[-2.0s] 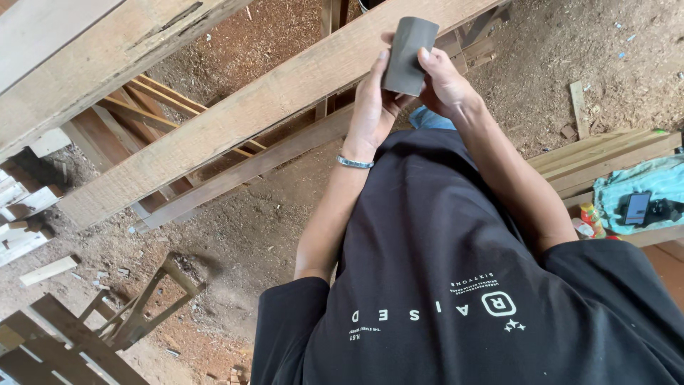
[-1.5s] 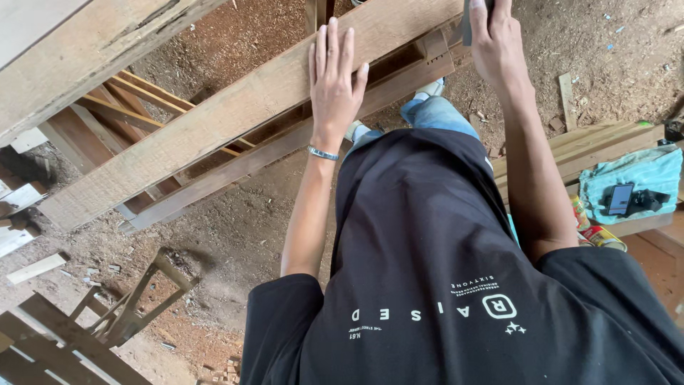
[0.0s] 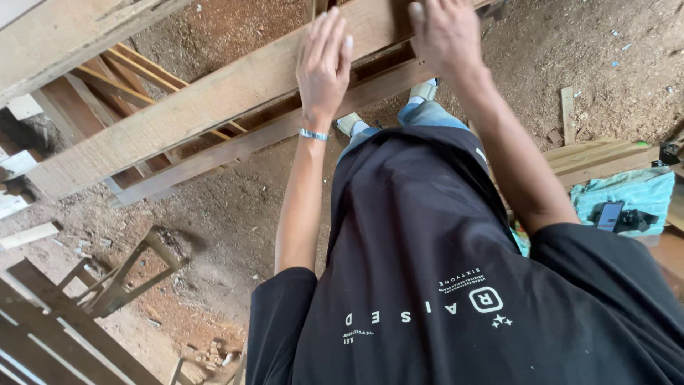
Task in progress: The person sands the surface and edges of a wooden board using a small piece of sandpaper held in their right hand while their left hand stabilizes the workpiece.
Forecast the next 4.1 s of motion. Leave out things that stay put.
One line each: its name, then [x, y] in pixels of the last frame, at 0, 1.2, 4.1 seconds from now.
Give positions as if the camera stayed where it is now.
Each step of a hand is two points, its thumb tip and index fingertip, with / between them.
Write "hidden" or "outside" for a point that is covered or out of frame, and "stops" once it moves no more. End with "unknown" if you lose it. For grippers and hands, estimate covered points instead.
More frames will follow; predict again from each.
left hand: [350, 40]/[342, 18] [341, 13]/[337, 4] [320, 26]/[321, 27]

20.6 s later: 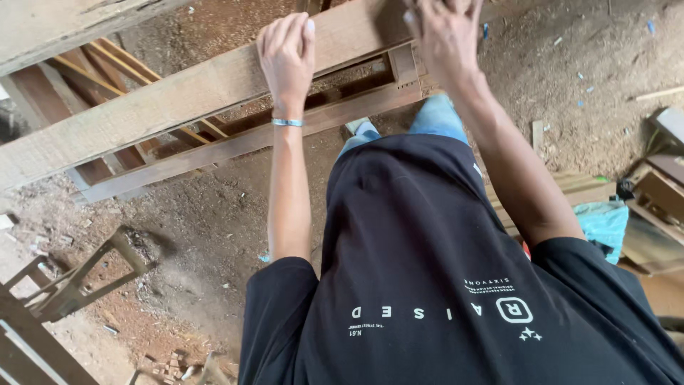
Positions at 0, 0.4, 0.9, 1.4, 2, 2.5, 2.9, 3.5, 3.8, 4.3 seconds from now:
small dark piece of sandpaper: [427, 9] [407, 28] [403, 8] [351, 10] [320, 24] [352, 23] [343, 21] [354, 25] [389, 10] [381, 12]
left hand: [315, 23]/[307, 10] [407, 55]/[414, 20] [398, 33]/outside [376, 13]/outside [355, 20]/[347, 16] [379, 28]/[366, 7] [371, 19]/outside [382, 30]/[371, 5] [407, 20]/outside [406, 21]/outside
right hand: [405, 26]/outside [428, 48]/[421, 26] outside outside outside outside outside [417, 7]/outside [392, 41]/outside [412, 21]/outside

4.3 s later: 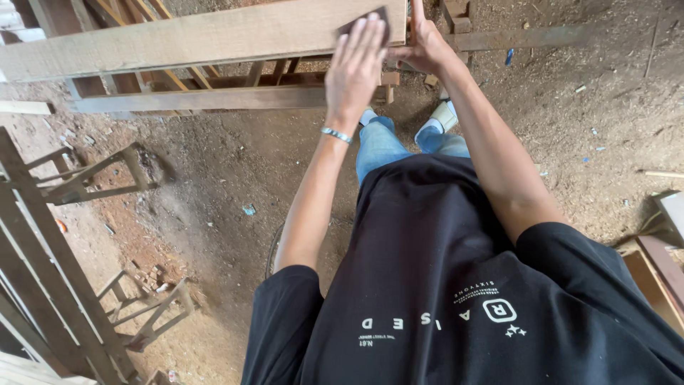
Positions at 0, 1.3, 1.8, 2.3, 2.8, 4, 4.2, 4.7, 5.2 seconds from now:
small dark piece of sandpaper: [362, 31] [364, 23] [382, 26] [380, 36] [382, 40] [387, 19] [387, 17] [387, 13] [386, 9]
left hand: [386, 45]/[384, 16] [382, 41]/[384, 15] [397, 32]/[398, 10] [397, 50]/[395, 20] [401, 52]/[396, 21] [406, 35]/[399, 4] [407, 33]/[400, 3] [408, 30]/outside [408, 29]/outside
right hand: [397, 45]/outside [389, 56]/[403, 10] [390, 39]/[385, 17] [388, 58]/[400, 14] [392, 53]/[401, 14] [396, 44]/[408, 5] [395, 48]/[411, 4] [394, 48]/[413, 1] [400, 47]/outside

